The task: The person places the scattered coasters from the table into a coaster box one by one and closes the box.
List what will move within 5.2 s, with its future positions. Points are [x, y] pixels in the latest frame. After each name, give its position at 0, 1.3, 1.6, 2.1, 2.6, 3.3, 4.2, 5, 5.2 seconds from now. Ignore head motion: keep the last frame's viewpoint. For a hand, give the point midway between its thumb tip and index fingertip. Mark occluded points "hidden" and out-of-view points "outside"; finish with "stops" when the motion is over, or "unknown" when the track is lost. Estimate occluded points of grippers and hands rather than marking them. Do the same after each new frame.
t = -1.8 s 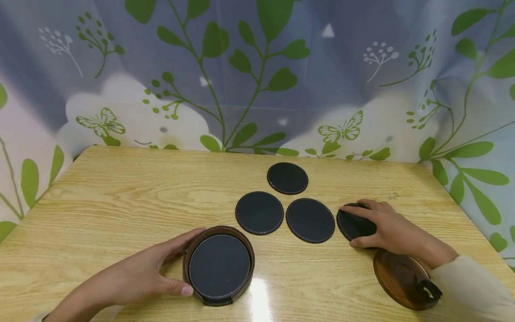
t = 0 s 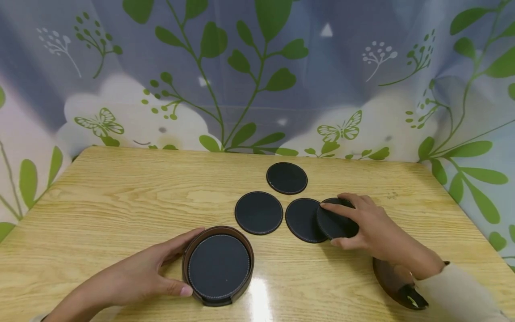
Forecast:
round black coaster: [339, 220] [279, 237] [266, 244] [243, 254] [224, 261] [215, 263] [218, 266] stops
right hand: [322, 219] [267, 239] [253, 248] [232, 256] [213, 264] [202, 266] [204, 266] [224, 255] [236, 250]

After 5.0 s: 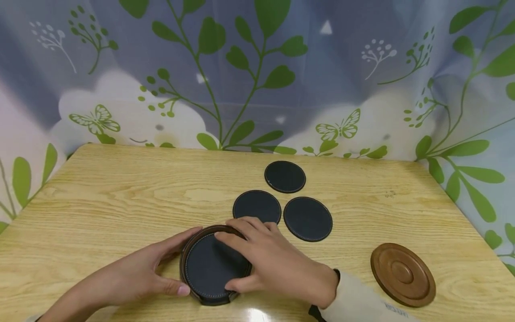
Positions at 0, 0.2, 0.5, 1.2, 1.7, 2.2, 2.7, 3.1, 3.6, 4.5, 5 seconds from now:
round black coaster: [307, 219] [307, 219] [307, 219] [307, 219] [307, 219] [308, 219] [307, 218] [308, 218] [308, 219] [301, 218] [283, 224]
right hand: [222, 254] [234, 249] [256, 240] [292, 222] [296, 215] [293, 215] [290, 215] [291, 215] [290, 215] [287, 216] [271, 223]

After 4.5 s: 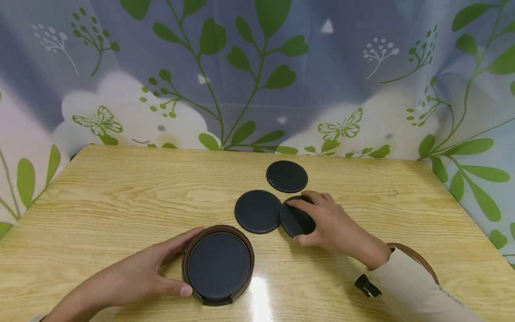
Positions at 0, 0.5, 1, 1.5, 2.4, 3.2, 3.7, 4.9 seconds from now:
round black coaster: [303, 218] [285, 224] [260, 231] [235, 243] [216, 261] stops
right hand: [289, 216] [273, 223] [251, 233] [227, 246] [207, 264] [205, 266] [205, 263] [231, 218]

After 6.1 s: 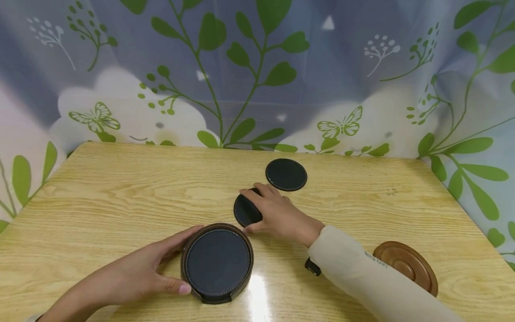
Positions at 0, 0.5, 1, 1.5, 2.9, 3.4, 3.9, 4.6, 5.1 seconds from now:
round black coaster: [257, 208] [257, 209] [258, 213] [261, 212] [240, 232] [220, 254] [216, 261] stops
right hand: [242, 208] [243, 207] [244, 210] [248, 212] [228, 241] [208, 262] [203, 271] [205, 271] [207, 269]

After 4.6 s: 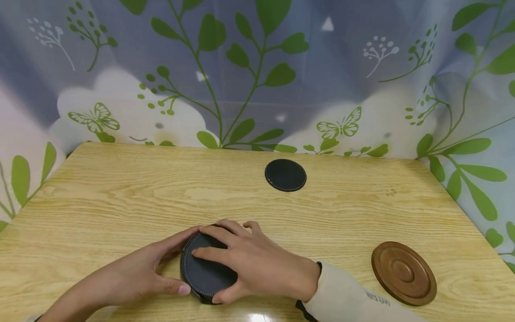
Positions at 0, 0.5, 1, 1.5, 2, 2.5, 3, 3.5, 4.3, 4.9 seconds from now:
right hand: [204, 271] [206, 270] [212, 262] [234, 230] [258, 201] [268, 186] [272, 181] [272, 177] [271, 178] [266, 183]

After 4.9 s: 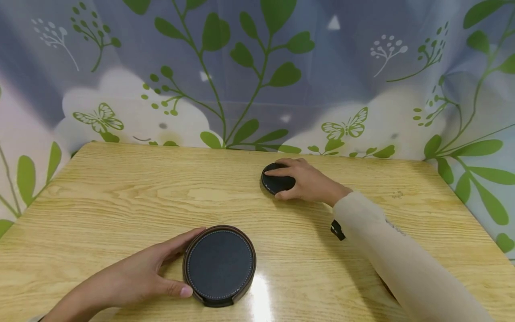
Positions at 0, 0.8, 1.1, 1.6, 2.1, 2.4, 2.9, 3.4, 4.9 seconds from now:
round black coaster: [282, 180] [267, 202] [259, 216] [238, 246] [219, 263] stops
right hand: [270, 184] [258, 210] [251, 225] [231, 256] [212, 273] [209, 277] [211, 275] [212, 274] [254, 261]

